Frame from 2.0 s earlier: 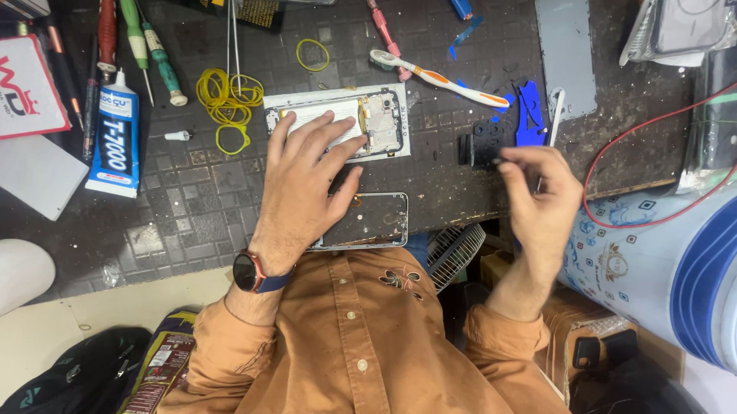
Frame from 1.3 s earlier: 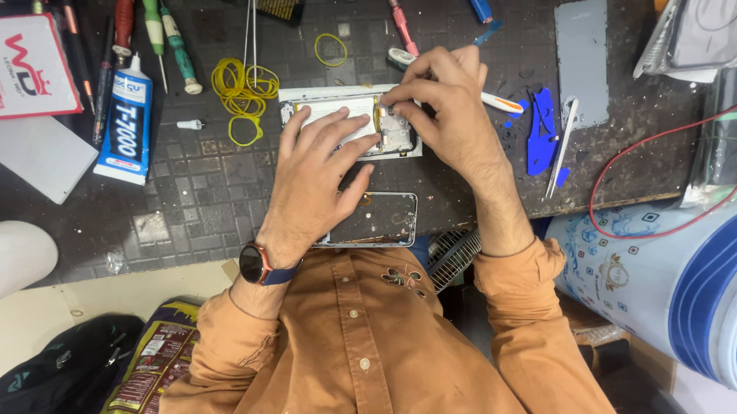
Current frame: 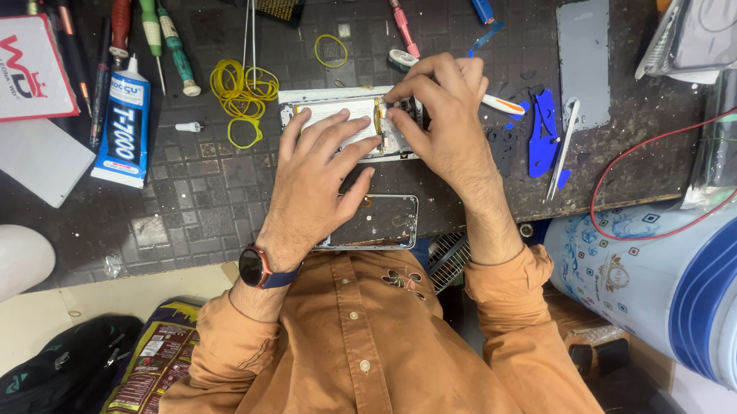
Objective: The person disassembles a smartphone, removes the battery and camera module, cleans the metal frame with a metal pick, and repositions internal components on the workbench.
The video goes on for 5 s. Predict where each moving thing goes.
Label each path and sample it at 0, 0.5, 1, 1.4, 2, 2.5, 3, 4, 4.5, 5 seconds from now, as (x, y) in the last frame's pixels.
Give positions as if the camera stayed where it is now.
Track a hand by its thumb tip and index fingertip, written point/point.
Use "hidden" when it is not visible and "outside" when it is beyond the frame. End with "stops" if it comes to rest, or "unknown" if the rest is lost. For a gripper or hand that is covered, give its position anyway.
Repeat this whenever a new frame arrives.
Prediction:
right hand: (390, 115)/(393, 98) (469, 89)/(462, 87) (425, 110)/(427, 95) (405, 106)/(411, 95) (406, 103)/(422, 96) (409, 110)/(415, 89) (401, 118)/(407, 106) (401, 115)/(409, 92) (392, 114)/(394, 99) (394, 111)/(397, 100)

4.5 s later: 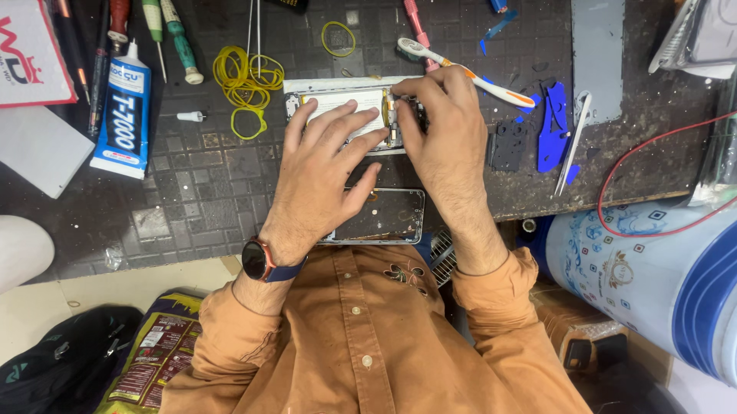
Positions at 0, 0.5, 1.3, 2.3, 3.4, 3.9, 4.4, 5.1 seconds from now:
tiny camera part with flex connector: hidden hidden hidden hidden (522, 163) (497, 158) (422, 118) (421, 119)
right hand: (400, 104)/(402, 89) (402, 102)/(406, 89) (430, 105)/(442, 90) (558, 143)/(567, 139) (522, 162)/(527, 150) (494, 162)/(506, 150) (423, 123)/(428, 107) (425, 127)/(429, 110)

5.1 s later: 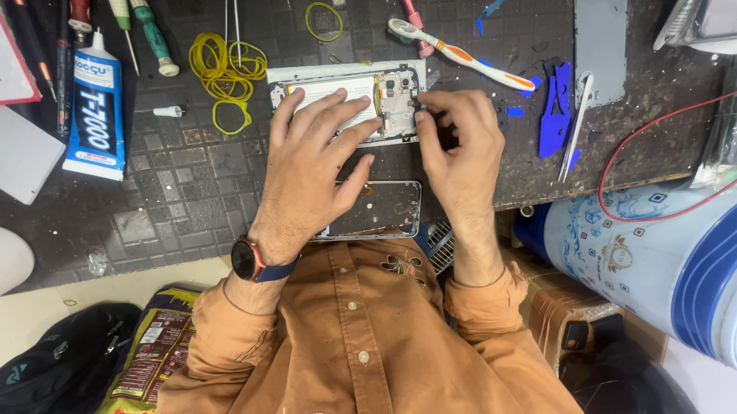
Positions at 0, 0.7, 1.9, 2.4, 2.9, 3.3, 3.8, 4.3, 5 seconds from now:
metal tweezers: (577, 127) (577, 127) (593, 115) (699, 88) stops
blue and black film sheet: (555, 110) (555, 110) (555, 110) (555, 110) (562, 105) (609, 89) (582, 81) stops
phone back cover, grey inside and peach outside: (600, 45) (600, 45) (600, 45) (600, 45) (600, 45) (600, 45) (603, 48) (629, 55) (628, 59)
black plastic motherboard cover: hidden (491, 140) (506, 119) stops
right hand: (422, 115)/(425, 96) (460, 155)/(503, 119) (559, 131)/(586, 128) (599, 109)/(644, 94) (563, 140)/(582, 119) (630, 117)/(630, 110) (567, 90)/(627, 77) (656, 55)/(657, 72) (485, 146)/(537, 103)

